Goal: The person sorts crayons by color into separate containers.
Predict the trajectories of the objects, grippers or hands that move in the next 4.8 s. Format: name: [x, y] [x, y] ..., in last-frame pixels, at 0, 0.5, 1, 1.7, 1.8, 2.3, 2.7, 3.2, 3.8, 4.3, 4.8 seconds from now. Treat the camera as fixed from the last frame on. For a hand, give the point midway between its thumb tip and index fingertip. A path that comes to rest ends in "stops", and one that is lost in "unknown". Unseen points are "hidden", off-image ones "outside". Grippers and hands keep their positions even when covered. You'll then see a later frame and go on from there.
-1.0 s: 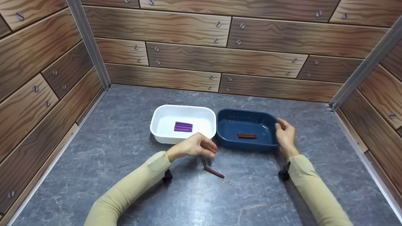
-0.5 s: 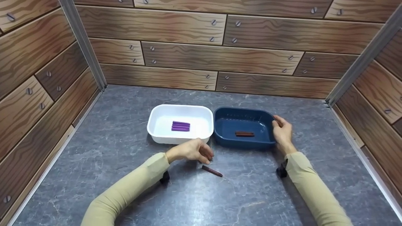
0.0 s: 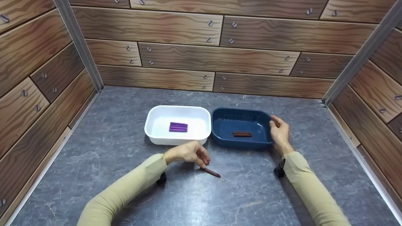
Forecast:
brown crayon: [210, 172] [211, 172] [211, 172] [211, 170] [211, 170] [216, 163] [220, 158] [229, 148] [237, 132] [241, 126] [247, 123]
left hand: [213, 166] [212, 170] [211, 171] [211, 170] [211, 169] [216, 165] [219, 159] [228, 150] [235, 135] [240, 131] [246, 127]

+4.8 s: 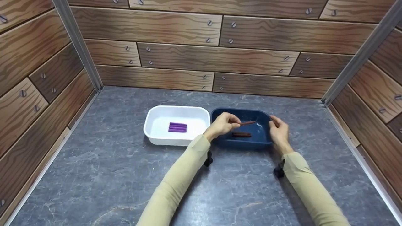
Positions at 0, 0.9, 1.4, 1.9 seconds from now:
brown crayon: [246, 123] [242, 128] [241, 131] [240, 131]

